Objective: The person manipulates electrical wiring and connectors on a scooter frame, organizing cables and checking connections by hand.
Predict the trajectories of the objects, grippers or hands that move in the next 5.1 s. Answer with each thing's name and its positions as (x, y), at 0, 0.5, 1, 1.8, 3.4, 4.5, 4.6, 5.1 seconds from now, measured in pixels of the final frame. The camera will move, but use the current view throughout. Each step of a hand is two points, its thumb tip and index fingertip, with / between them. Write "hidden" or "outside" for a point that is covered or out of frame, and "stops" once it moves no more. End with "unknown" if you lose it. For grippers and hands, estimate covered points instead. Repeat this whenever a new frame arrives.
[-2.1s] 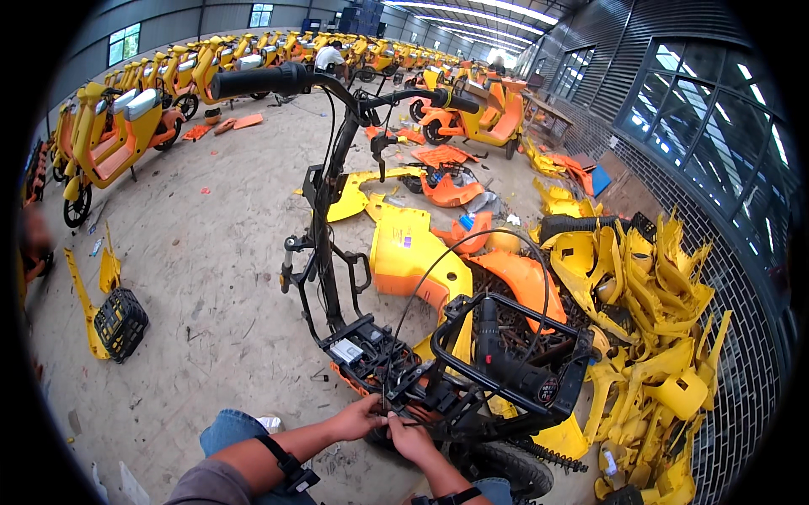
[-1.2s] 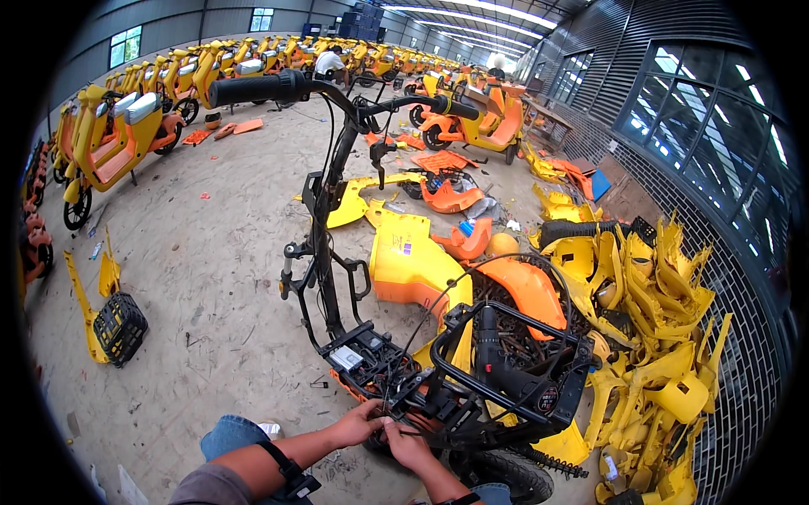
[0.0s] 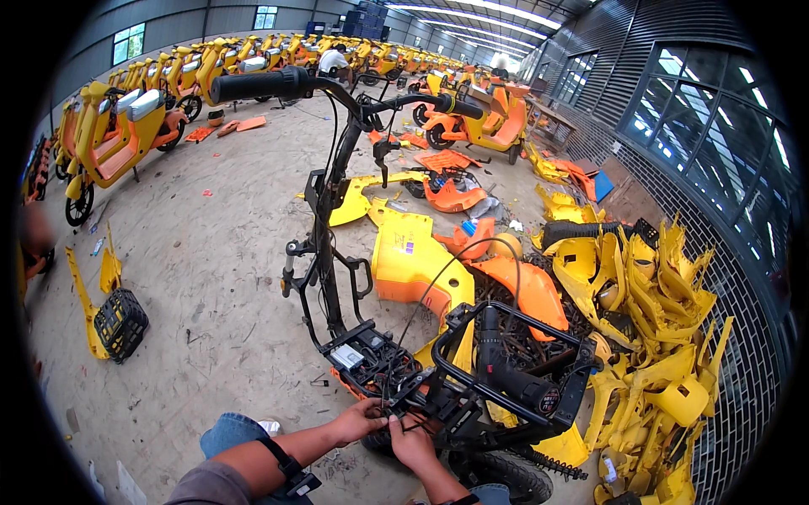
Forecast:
long black control cable: (496, 239) (476, 227) (504, 223) (519, 228) (537, 280) (512, 266) (489, 252) (469, 245)
left hand: (388, 420)/(389, 406) (388, 424)/(387, 408) (386, 417)/(384, 401) (385, 412)/(380, 394) (380, 431)/(379, 408) (390, 445)/(389, 428) (392, 445)/(395, 433) (393, 442)/(399, 434)
right hand: (394, 418)/(399, 427) (387, 422)/(396, 428) (396, 421)/(393, 423) (405, 409)/(391, 413) (395, 422)/(387, 428) (396, 438)/(394, 432) stops

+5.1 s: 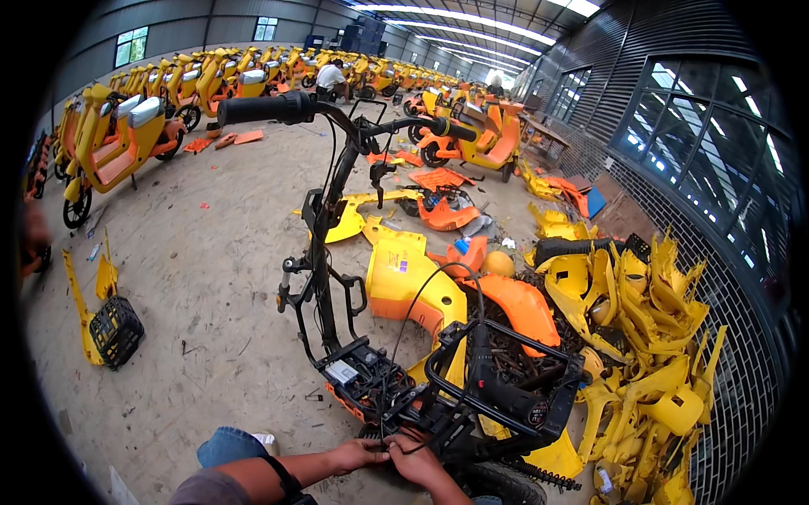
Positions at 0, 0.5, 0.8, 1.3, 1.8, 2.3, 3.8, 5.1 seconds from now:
long black control cable: (463, 265) (529, 296) (521, 277) (531, 283) (547, 300) (549, 304) (547, 309) (526, 289)
left hand: (388, 455)/(393, 448) (389, 442)/(393, 433) (391, 438)/(393, 431) (391, 440)/(389, 431) (386, 439)/(387, 433) (379, 427)/(378, 425) (375, 423)/(374, 419) (354, 404)/(350, 402)
right hand: (391, 446)/(388, 443) (397, 437)/(393, 432) (397, 434)/(391, 431) (403, 436)/(393, 433) (405, 438)/(393, 436) (404, 440)/(392, 435) (396, 438)/(387, 431) (369, 415)/(358, 421)

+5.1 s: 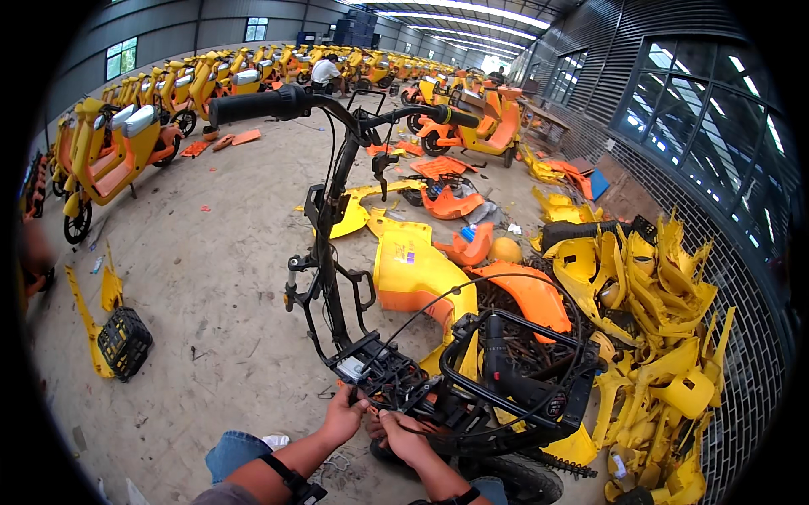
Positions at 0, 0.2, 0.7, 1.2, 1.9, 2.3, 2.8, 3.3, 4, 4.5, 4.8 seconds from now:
long black control cable: (536, 276) (529, 278) (534, 275) (537, 266) (531, 290) (530, 270) (534, 290) (518, 273) (441, 193) (561, 177) (613, 208)
left hand: (367, 402)/(363, 400) (365, 403)/(361, 402) (370, 412)/(365, 411) (378, 420)/(372, 418) (366, 408)/(364, 403) (370, 414)/(368, 411) (375, 416)/(375, 412) (366, 405)/(369, 404) (373, 399)/(378, 390) (382, 406)/(387, 388) (388, 421)/(396, 401)
right hand: (383, 412)/(372, 419) (378, 415)/(371, 423) (381, 420)/(375, 430) (380, 416)/(375, 432) (374, 419)/(373, 435) (378, 423)/(380, 436) (384, 424)/(387, 436) (383, 428)/(391, 437) (419, 420)/(424, 428) (426, 433)/(425, 432) (431, 447)/(433, 454)

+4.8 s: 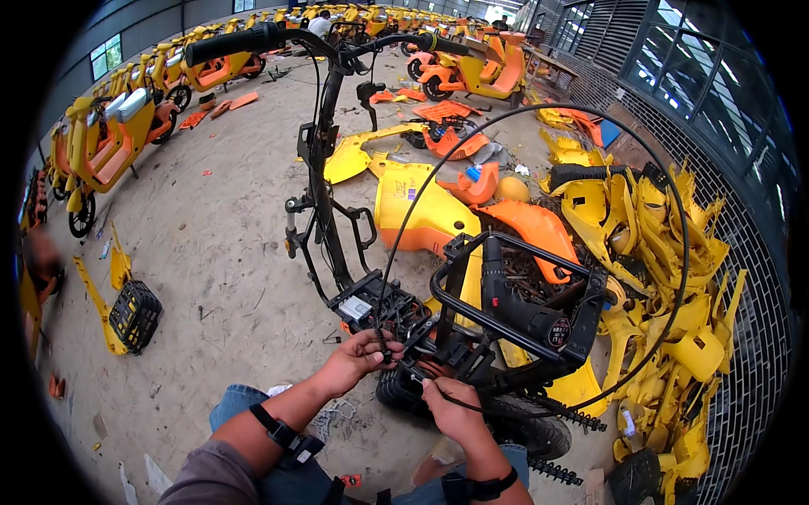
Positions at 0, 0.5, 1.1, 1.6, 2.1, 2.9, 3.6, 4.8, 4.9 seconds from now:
long black control cable: (613, 122) (634, 143) (653, 192) (634, 183) (631, 186) (627, 195) (609, 201) (631, 175) (637, 181)
left hand: (382, 355)/(391, 333) (369, 373)/(371, 334) (379, 395)/(396, 362) (378, 399)/(399, 366) (379, 403)/(398, 368) (379, 404)/(395, 365) (380, 403)/(395, 363) (381, 398)/(390, 354) (381, 399)/(391, 355)
right hand: (427, 384)/(431, 393) (421, 398)/(431, 407) (415, 393)/(421, 400) (415, 387)/(419, 394) (414, 386)/(418, 398) (411, 386)/(414, 400) (407, 390)/(413, 402) (414, 388)/(418, 381) (414, 388)/(418, 382)

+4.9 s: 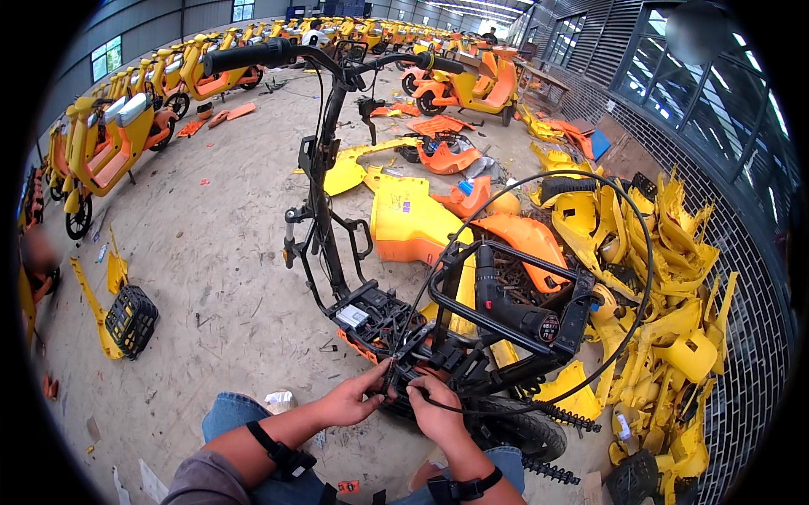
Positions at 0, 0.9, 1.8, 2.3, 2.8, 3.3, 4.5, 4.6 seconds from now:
long black control cable: (619, 189) (449, 115) (432, 172) (388, 211) (389, 177) (387, 134) (345, 242) (341, 237)
left hand: (380, 400)/(390, 358) (381, 387)/(371, 346) (382, 393)/(381, 365) (387, 404)/(389, 382) (385, 404)/(388, 381) (382, 396)/(389, 373) (386, 408)/(393, 401) (385, 402)/(392, 394)
right hand: (412, 389)/(416, 383) (411, 397)/(414, 390) (406, 389)/(410, 378) (392, 400)/(392, 391) (410, 398)/(407, 383) (397, 399)/(391, 389) (395, 397)/(386, 397) (395, 398)/(386, 397)

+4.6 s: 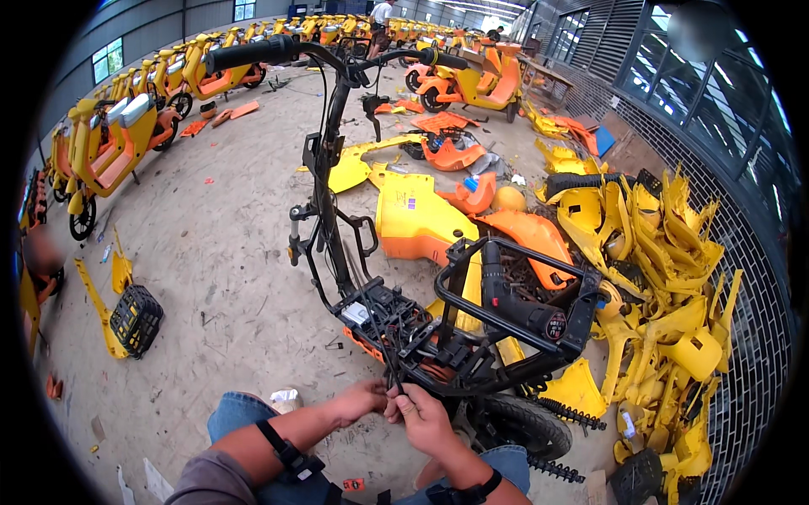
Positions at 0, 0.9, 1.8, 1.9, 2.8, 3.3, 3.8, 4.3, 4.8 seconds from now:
long black control cable: (346, 235) (278, 169) (338, 157) (313, 154) (381, 113) (372, 125) (302, 178) (303, 191) (288, 244)
left hand: (391, 400)/(398, 392) (366, 366)/(371, 383) (345, 339)/(353, 357) (351, 347)/(356, 365) (315, 324)/(327, 339) (320, 325)/(332, 342) (344, 345)/(349, 364) (348, 348)/(355, 364) (339, 334)/(351, 351)
right hand: (401, 396)/(392, 395) (391, 392)/(396, 403) (419, 378)/(414, 397) (412, 377)/(410, 395) (456, 369)/(442, 385) (434, 374)/(425, 390) (418, 373)/(409, 395) (401, 384)/(398, 400) (394, 383)/(393, 400)

